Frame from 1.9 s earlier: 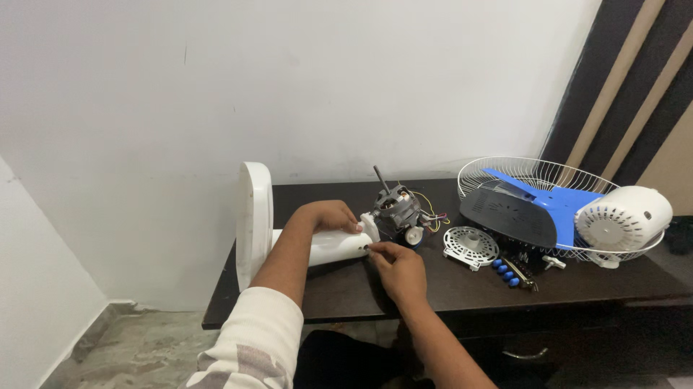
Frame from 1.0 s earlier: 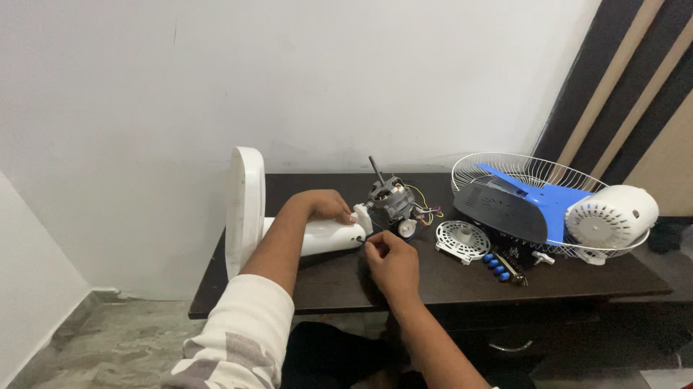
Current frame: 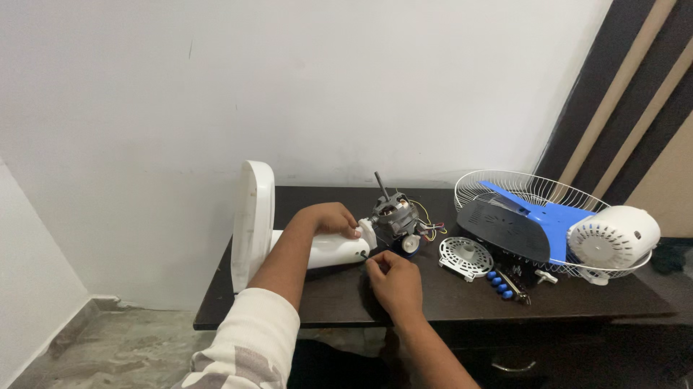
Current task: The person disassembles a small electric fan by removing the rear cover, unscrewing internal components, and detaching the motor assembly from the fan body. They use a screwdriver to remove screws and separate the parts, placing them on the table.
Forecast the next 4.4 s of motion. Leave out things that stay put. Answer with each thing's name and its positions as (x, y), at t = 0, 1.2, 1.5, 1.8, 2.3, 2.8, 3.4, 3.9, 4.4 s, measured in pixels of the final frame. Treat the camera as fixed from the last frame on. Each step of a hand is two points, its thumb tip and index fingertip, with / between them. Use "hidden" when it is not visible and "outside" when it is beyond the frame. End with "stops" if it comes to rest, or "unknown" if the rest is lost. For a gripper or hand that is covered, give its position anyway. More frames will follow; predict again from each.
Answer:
small blue screwdriver: (366, 257) hidden hidden (370, 261) (369, 266) (368, 271) (372, 290) (376, 309) (382, 303)
right hand: (371, 263)/(373, 265) (369, 262)/(377, 265) (372, 261)/(378, 263) (371, 264)/(376, 261) (370, 266)/(372, 258) (375, 262)/(374, 256) (379, 262)/(372, 267) (372, 287)/(375, 286) (380, 334)/(377, 314)

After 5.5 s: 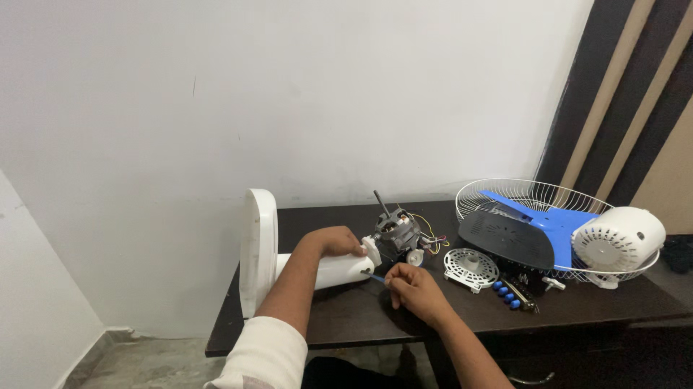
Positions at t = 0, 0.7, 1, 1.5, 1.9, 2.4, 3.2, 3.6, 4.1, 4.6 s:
right hand: (389, 280)/(387, 283) (396, 275)/(389, 280) (392, 274)/(389, 278) (380, 286)/(387, 284) (380, 276)/(386, 276) (378, 268)/(385, 265) (382, 270)/(386, 271) (377, 278)/(379, 270) (376, 275)/(380, 275) (372, 278)/(376, 277)

